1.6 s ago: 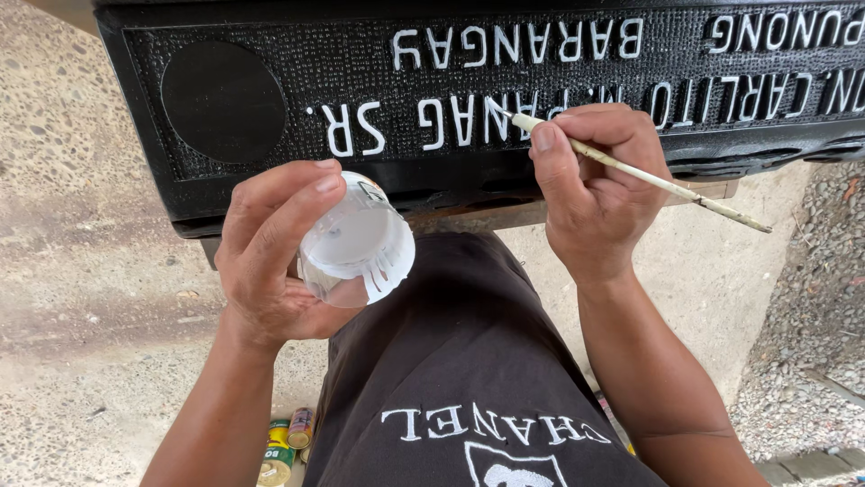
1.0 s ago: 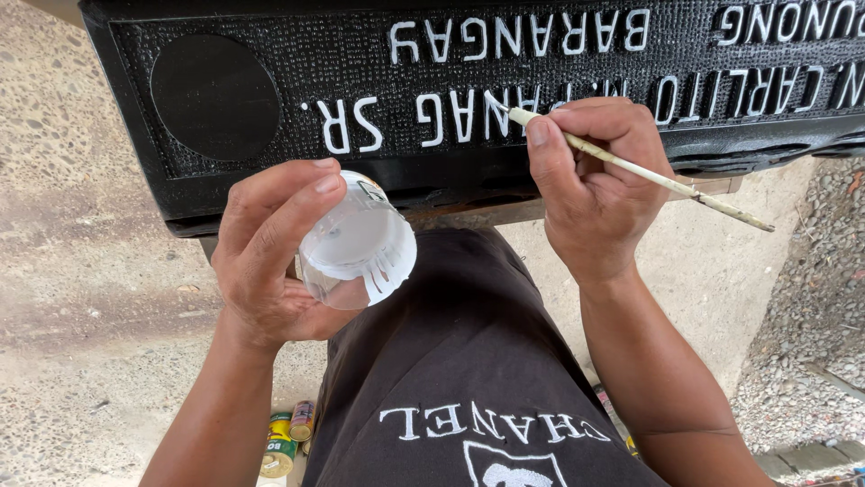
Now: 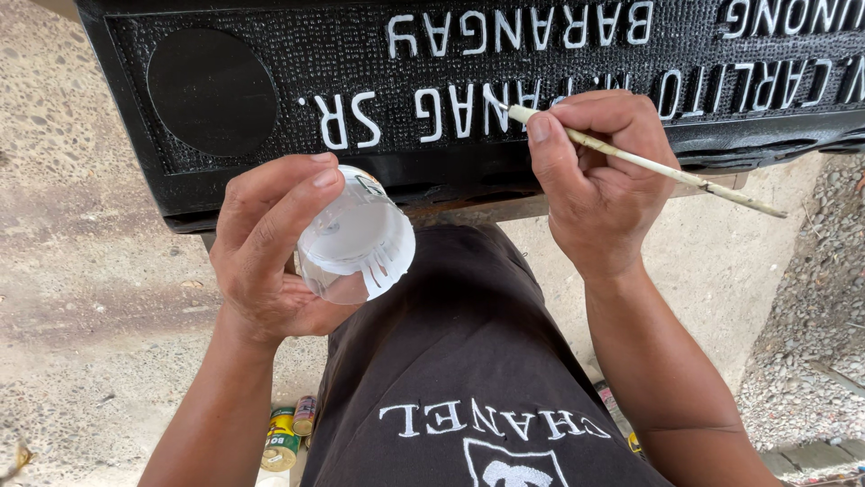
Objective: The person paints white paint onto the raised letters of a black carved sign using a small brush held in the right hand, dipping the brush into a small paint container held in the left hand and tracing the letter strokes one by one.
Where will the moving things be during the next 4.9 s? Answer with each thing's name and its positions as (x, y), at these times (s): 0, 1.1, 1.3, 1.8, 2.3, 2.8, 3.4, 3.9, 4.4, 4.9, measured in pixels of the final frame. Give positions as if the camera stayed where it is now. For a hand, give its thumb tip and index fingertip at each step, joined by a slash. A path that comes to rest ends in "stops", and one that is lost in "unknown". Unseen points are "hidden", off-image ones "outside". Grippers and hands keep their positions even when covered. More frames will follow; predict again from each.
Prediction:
small clear plastic paint cup: (354, 238) (356, 238) (357, 236) (356, 236) (356, 235) (354, 235) (352, 237) (351, 237) (350, 235) (419, 200)
thin cream-handled paintbrush: (639, 161) (643, 163) (655, 170) (646, 168) (650, 168) (648, 171) (650, 172) (646, 176) (647, 174) (744, 193)
left hand: (371, 245)/(339, 186) (367, 250)/(342, 189) (368, 248)/(339, 185) (366, 254)/(340, 187) (367, 251)/(342, 185) (372, 245)/(339, 184) (369, 247)/(338, 184) (361, 250)/(336, 184) (359, 248)/(335, 183) (423, 223)/(399, 144)
right hand: (548, 117)/(565, 125) (549, 119)/(568, 133) (564, 124)/(580, 132) (549, 129)/(569, 137) (551, 130)/(571, 138) (549, 136)/(570, 144) (549, 137)/(571, 148) (547, 142)/(568, 150) (548, 140)/(568, 152) (660, 168)/(660, 178)

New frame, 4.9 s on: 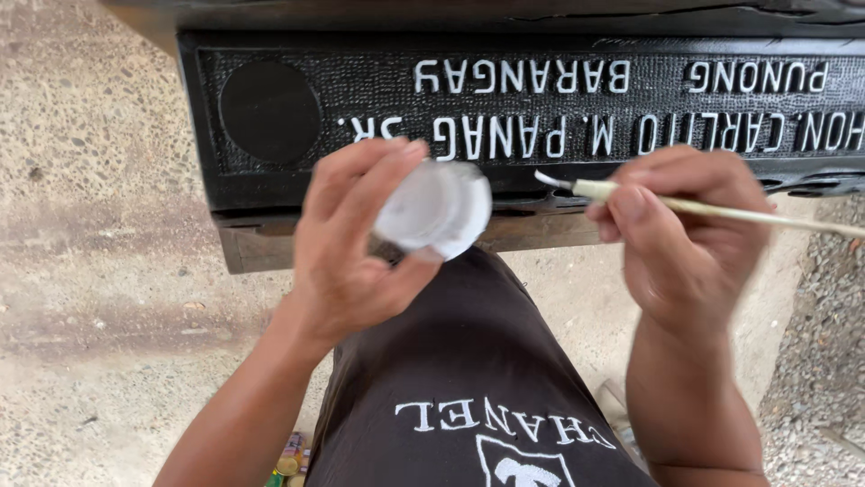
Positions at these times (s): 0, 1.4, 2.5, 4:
small clear plastic paint cup: (432, 210) (462, 243) (443, 267) (443, 266)
thin cream-handled paintbrush: (705, 210) (735, 226) (623, 187) (624, 187)
left hand: (435, 233)/(420, 160) (461, 271)/(466, 185) (433, 292)/(450, 217) (435, 295)/(447, 216)
right hand: (636, 188)/(638, 197) (667, 211)/(662, 219) (545, 146)/(556, 153) (545, 147)/(560, 157)

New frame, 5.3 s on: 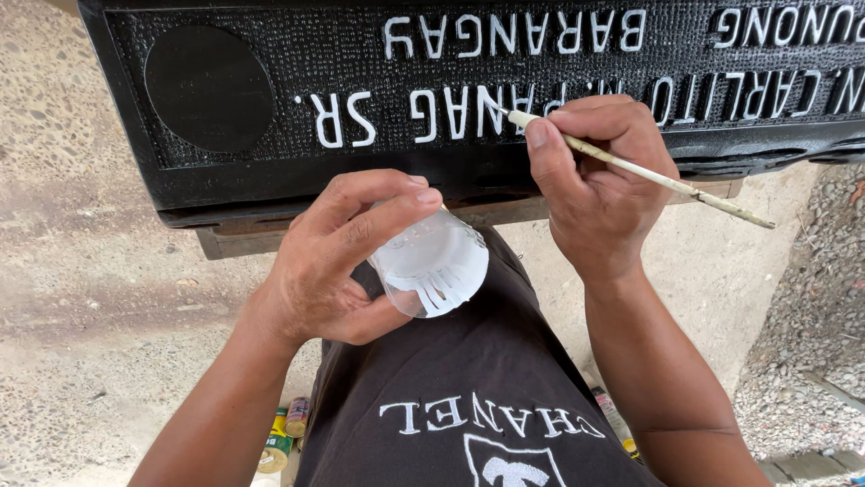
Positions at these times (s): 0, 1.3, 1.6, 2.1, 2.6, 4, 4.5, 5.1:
small clear plastic paint cup: (428, 258) (426, 257) (425, 246) (464, 209) (466, 218) (426, 269) stops
thin cream-handled paintbrush: (634, 169) (642, 179) (689, 191) (712, 264) (718, 249) (643, 168) (641, 165) (648, 168)
left hand: (419, 288)/(430, 203) (413, 284)/(427, 203) (412, 273)/(426, 187) (475, 236)/(465, 164) (474, 252)/(471, 173) (418, 294)/(427, 219) stops
right hand: (543, 123)/(561, 132) (550, 134)/(570, 149) (598, 142)/(617, 155) (537, 234)/(572, 216) (565, 231)/(588, 217) (550, 129)/(567, 135) (548, 123)/(564, 129) (554, 127)/(573, 132)

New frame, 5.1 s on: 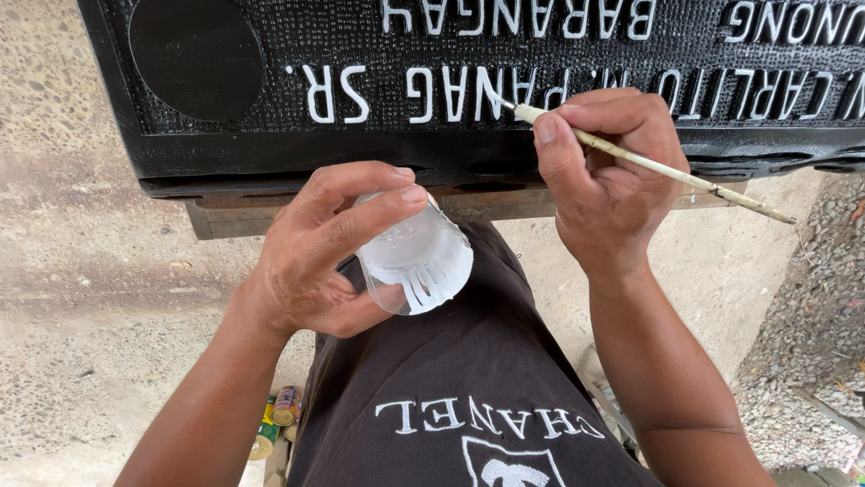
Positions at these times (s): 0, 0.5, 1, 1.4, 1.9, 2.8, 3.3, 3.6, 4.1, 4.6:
small clear plastic paint cup: (414, 252) (415, 251) (413, 253) (413, 251) (414, 253) (412, 253) (410, 252) (409, 252) (408, 252) (430, 223)
thin cream-handled paintbrush: (646, 162) (642, 163) (641, 168) (651, 171) (643, 172) (650, 180) (646, 180) (644, 184) (647, 184) (713, 279)
left hand: (410, 279)/(416, 201) (408, 279)/(412, 201) (408, 279)/(416, 200) (406, 278)/(414, 200) (407, 279)/(416, 201) (402, 277)/(413, 201) (405, 279)/(413, 201) (401, 278)/(411, 201) (400, 279)/(410, 201) (434, 245)/(427, 159)
right hand: (552, 116)/(571, 122) (549, 117)/(569, 124) (552, 120)/(569, 130) (561, 123)/(580, 136) (553, 124)/(572, 133) (555, 134)/(578, 147) (555, 136)/(577, 149) (554, 136)/(578, 148) (558, 139)/(580, 152) (609, 242)/(635, 236)

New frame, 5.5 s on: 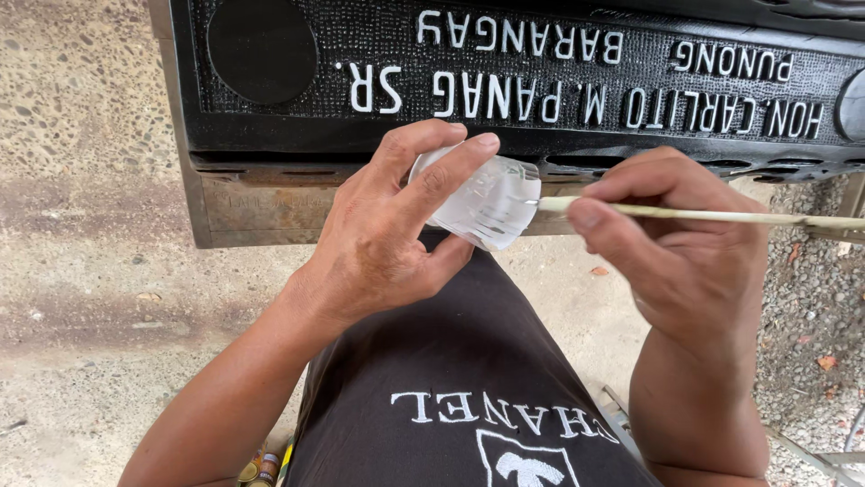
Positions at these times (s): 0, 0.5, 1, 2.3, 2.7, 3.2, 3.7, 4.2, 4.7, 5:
small clear plastic paint cup: (477, 196) (475, 199) (440, 231) stops
thin cream-handled paintbrush: (700, 215) (716, 208) (628, 163) (618, 162) (616, 159) (616, 158) (619, 158) (619, 164) stops
left hand: (473, 231)/(489, 145) (474, 235)/(482, 144) (427, 257)/(450, 182) stops
right hand: (582, 203)/(592, 196) (651, 196)/(648, 205) (561, 118)/(575, 125) (549, 115)/(563, 127) (551, 112)/(565, 122) (548, 113)/(561, 126) (552, 115)/(568, 125) (552, 124)/(568, 134) (551, 119)/(567, 129) (551, 124)/(567, 139)

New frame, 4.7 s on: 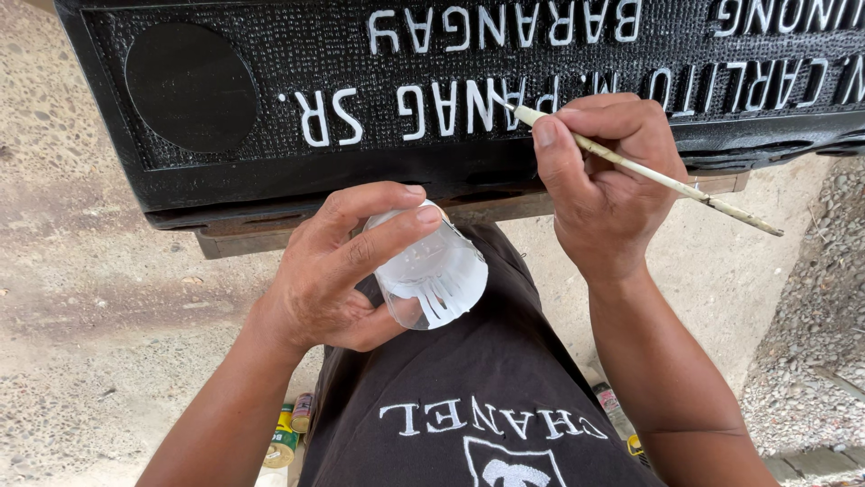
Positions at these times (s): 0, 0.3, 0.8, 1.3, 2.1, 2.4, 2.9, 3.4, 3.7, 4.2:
small clear plastic paint cup: (427, 268) (427, 267) (427, 267) (426, 265) (425, 265) (423, 266) (423, 264) (436, 244) (474, 257) (481, 241)
thin cream-handled paintbrush: (638, 168) (641, 172) (641, 174) (646, 182) (646, 184) (643, 185) (643, 181) (727, 229) (737, 332) (730, 307)
left hand: (417, 292)/(430, 221) (418, 293)/(428, 220) (422, 293)/(430, 219) (418, 293)/(428, 217) (420, 291)/(426, 217) (414, 291)/(426, 217) (414, 292)/(425, 218) (430, 271)/(432, 189) (472, 284)/(480, 211) (482, 264)/(489, 204)
right hand: (551, 116)/(571, 127) (552, 122)/(572, 139) (552, 127)/(573, 139) (550, 137)/(575, 151) (550, 138)/(574, 152) (549, 141)/(570, 152) (549, 142)/(573, 153) (645, 206)/(656, 209) (607, 299)/(640, 282) (574, 273)/(607, 261)

